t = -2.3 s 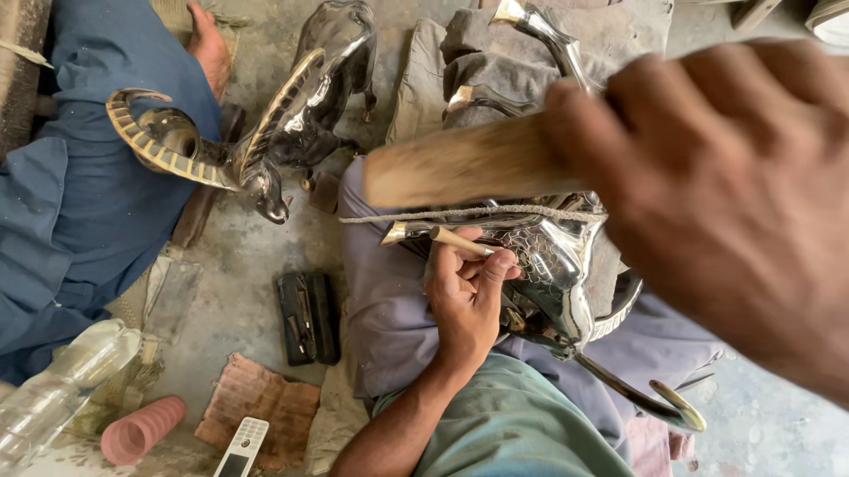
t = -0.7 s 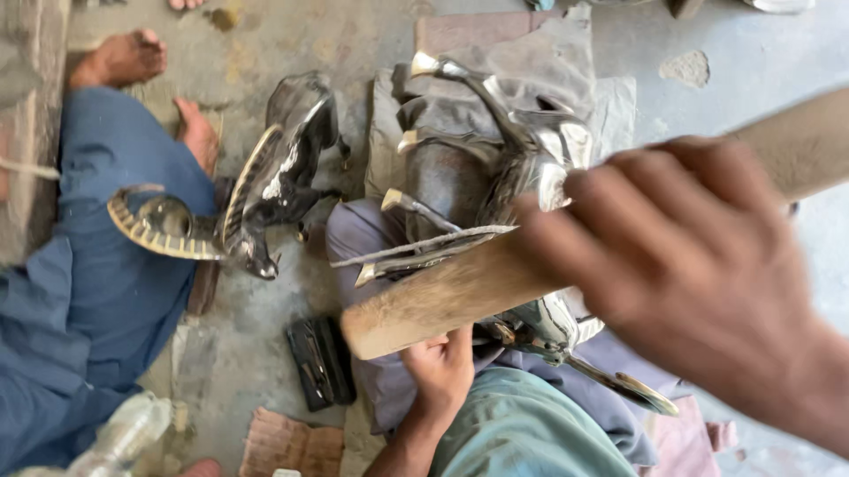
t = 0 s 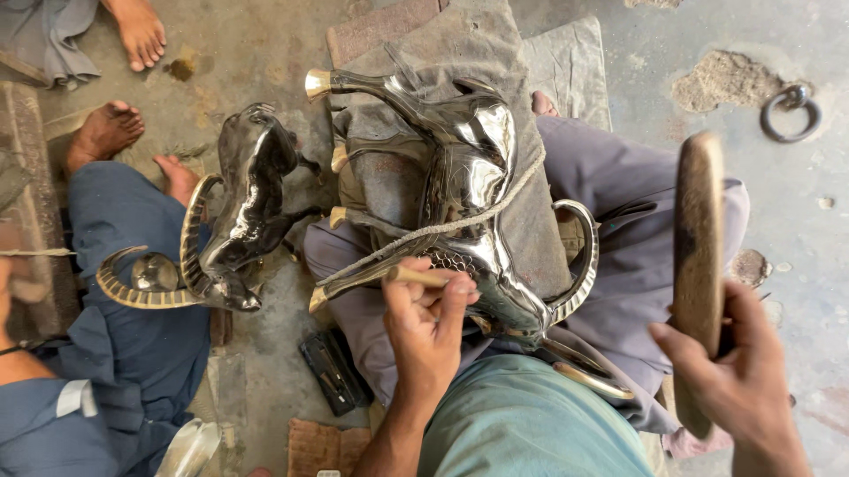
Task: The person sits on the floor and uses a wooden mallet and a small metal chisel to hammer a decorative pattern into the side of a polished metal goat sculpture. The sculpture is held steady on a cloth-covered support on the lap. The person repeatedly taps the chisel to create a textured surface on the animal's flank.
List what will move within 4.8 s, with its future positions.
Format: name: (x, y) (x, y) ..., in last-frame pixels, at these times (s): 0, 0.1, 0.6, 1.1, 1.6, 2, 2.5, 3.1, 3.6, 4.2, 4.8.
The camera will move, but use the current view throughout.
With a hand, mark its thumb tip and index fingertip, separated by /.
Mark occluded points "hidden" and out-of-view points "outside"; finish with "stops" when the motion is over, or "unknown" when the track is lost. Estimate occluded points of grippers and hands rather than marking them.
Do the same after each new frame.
wooden mallet stick: (698, 278) (738, 250) (646, 225) (649, 246) (667, 253) (712, 280) (660, 376) (674, 326) (681, 321) (623, 254) (634, 276)
small metal chisel: (427, 278) (442, 271) (450, 271) (471, 283) (515, 260) (544, 271) (566, 322) (546, 273) (559, 284) (473, 266) (460, 273)
left hand: (459, 282)/(435, 265) (470, 279)/(442, 257) (483, 280)/(456, 262) (497, 286)/(482, 278) (523, 281)/(517, 239) (534, 296)/(553, 254) (533, 308)/(578, 307) (535, 296)/(555, 257) (519, 291)/(569, 273) (495, 278)/(479, 257) (458, 291)/(434, 290)
right hand: (658, 331)/(689, 299) (675, 324)/(704, 272) (659, 249)/(657, 183) (685, 261)/(628, 182) (702, 294)/(696, 226) (675, 335)/(701, 289) (650, 376)/(682, 349) (647, 354)/(686, 321) (645, 338)/(681, 312) (670, 267)/(647, 211) (617, 277)/(586, 211)

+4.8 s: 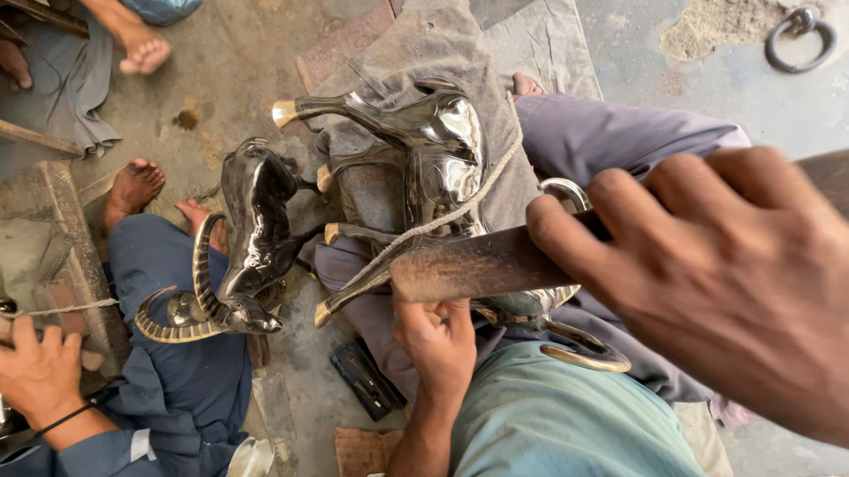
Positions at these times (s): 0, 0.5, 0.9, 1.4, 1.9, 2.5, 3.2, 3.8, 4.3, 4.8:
wooden mallet stick: (610, 241) (637, 193) (636, 198) (645, 198) (654, 268) (664, 296) (645, 279) (643, 274) (659, 177) (547, 151)
small metal chisel: (453, 266) (445, 273) (469, 254) (501, 229) (550, 245) (549, 223) (558, 242) (533, 252) (434, 249) (434, 255)
left hand: (459, 285)/(436, 287) (476, 269)/(449, 262) (481, 269)/(455, 266) (520, 252)/(502, 208) (537, 266)/(549, 227) (547, 260)/(552, 210) (532, 265)/(552, 235) (503, 269)/(529, 239) (466, 251)/(443, 243) (470, 255)/(448, 254)
right hand: (594, 245)/(549, 183) (667, 204)/(625, 144) (641, 201)/(604, 142) (697, 220)/(668, 165) (667, 297)/(683, 250) (659, 343)/(679, 296) (644, 317)/(669, 272) (671, 307)/(696, 258) (661, 220)/(689, 157) (569, 166)/(517, 88)

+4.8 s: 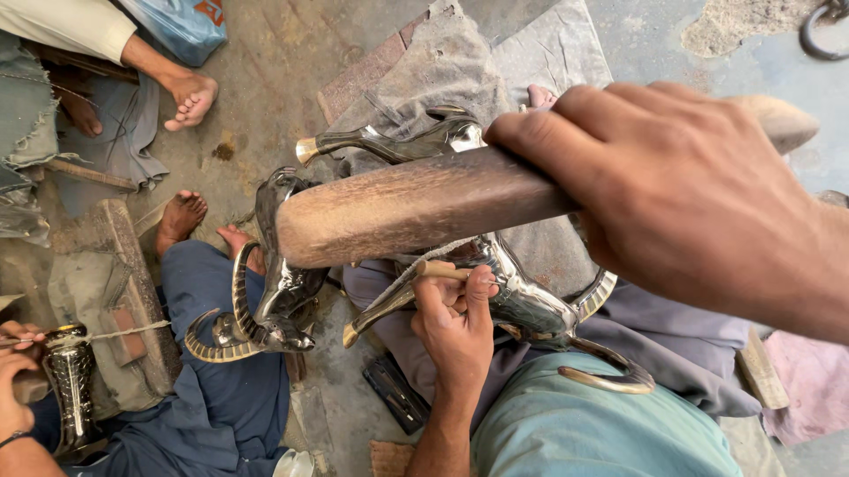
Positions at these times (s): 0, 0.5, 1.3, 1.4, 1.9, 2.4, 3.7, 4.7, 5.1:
wooden mallet stick: (544, 179) (636, 186) (709, 244) (702, 248) (671, 251) (619, 165) (710, 281) (673, 186) (538, 157)
small metal chisel: (451, 273) (484, 252) (539, 229) (551, 238) (559, 251) (472, 244) (549, 265) (512, 251) (457, 263)
left hand: (485, 273)/(464, 272) (510, 266)/(488, 252) (542, 265)/(541, 216) (543, 272)/(548, 223) (535, 269)/(557, 242) (503, 264)/(479, 246) (529, 282)/(548, 248) (506, 272)/(512, 236) (485, 275)/(469, 270)
right hand: (567, 191)/(510, 123) (660, 177)/(617, 131) (715, 289)/(732, 236) (724, 288)/(737, 241) (678, 277)/(716, 238) (702, 198)/(644, 134) (709, 313)/(747, 280) (674, 237)/(688, 190) (618, 189)/(589, 132)

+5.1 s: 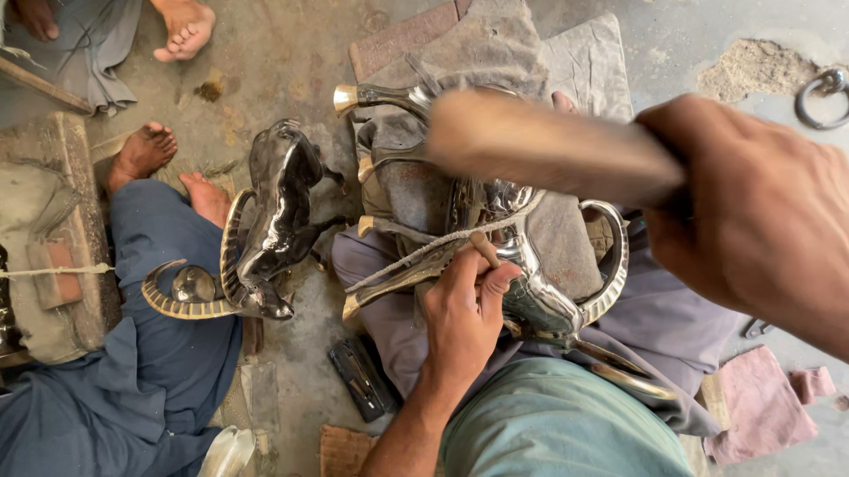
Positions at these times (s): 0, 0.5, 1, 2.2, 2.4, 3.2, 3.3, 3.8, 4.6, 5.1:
wooden mallet stick: (597, 159) (624, 207) (705, 257) (657, 232) (675, 246) (680, 327) (739, 333) (713, 296) (621, 147) (622, 174)
small metal chisel: (487, 252) (479, 293) (545, 215) (574, 208) (579, 213) (605, 267) (606, 277) (579, 227) (498, 221) (499, 238)
left hand: (517, 268)/(496, 261) (506, 277)/(491, 277) (555, 252)/(538, 213) (564, 247)/(555, 220) (568, 251)/(561, 223) (575, 269)/(592, 262) (574, 274)/(597, 270) (570, 263)/(576, 221) (536, 246)/(507, 235) (530, 249)/(502, 244)
right hand: (671, 205)/(657, 144) (613, 209)/(602, 176) (683, 318)/(720, 281) (679, 283)/(694, 228) (697, 296)/(713, 255) (675, 375)/(709, 334) (677, 368)/(718, 336) (684, 343)/(718, 311) (675, 169)/(659, 121) (651, 174)/(632, 139)

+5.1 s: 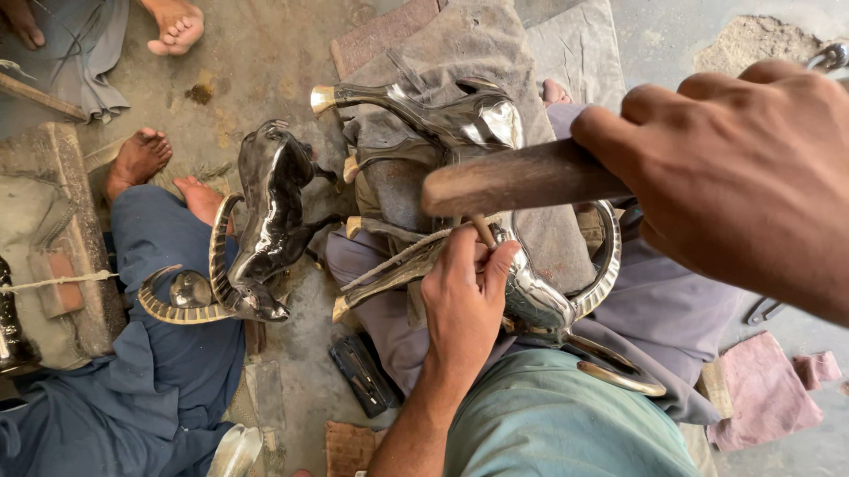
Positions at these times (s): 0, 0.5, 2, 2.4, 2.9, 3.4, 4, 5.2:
wooden mallet stick: (604, 167) (666, 189) (755, 231) (697, 146) (585, 163) (555, 173) (662, 172) (656, 219)
small metal chisel: (484, 235) (534, 217) (555, 227) (523, 221) (470, 233) (461, 249) (513, 231) (518, 226)
left hand: (515, 245)/(488, 240) (538, 253)/(525, 218) (544, 257)/(559, 213) (524, 251)/(524, 214) (501, 246)/(477, 239) (495, 256)/(477, 257) (525, 265)/(515, 225) (523, 261)/(515, 214)
right hand: (632, 166)/(613, 131) (711, 221)/(697, 171) (688, 289)/(734, 244) (697, 208)/(707, 167) (613, 164)/(595, 134) (562, 167)/(543, 126) (709, 200)/(683, 149) (667, 260)/(670, 214)

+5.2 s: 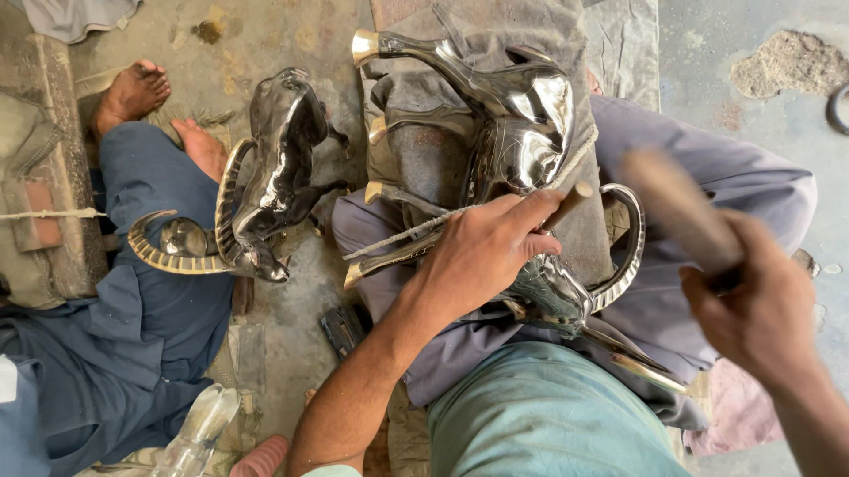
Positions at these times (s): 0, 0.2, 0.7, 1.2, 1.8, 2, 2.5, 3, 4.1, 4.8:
wooden mallet stick: (692, 223) (704, 220) (617, 148) (609, 148) (620, 137) (628, 138) (649, 146) (687, 164) (724, 370) (717, 354)
small metal chisel: (561, 211) (570, 224) (496, 232) (469, 242) (472, 256) (474, 245) (500, 240) (539, 233) (497, 169) (452, 187)
polished metal goat sculpture: (517, 162) (517, 162) (517, 162) (517, 162) (517, 162) (517, 162) (517, 162) (517, 162) (530, 195) (534, 192)
left hand: (560, 248)/(560, 197) (557, 250)/(564, 211) (528, 244)/(505, 233) (508, 244)/(488, 242) (509, 250)/(487, 252) (514, 249)/(492, 251) (532, 253)/(509, 250) (554, 261)/(541, 229) (522, 170)/(502, 154) (490, 205)/(470, 184)
right hand: (696, 266)/(708, 219) (735, 247)/(757, 197) (683, 193)/(666, 125) (554, 174)/(535, 132) (573, 154)/(552, 140) (576, 143)/(545, 115) (705, 152)/(661, 81) (741, 187)/(730, 132) (638, 419)/(664, 375) (661, 430)/(671, 378)

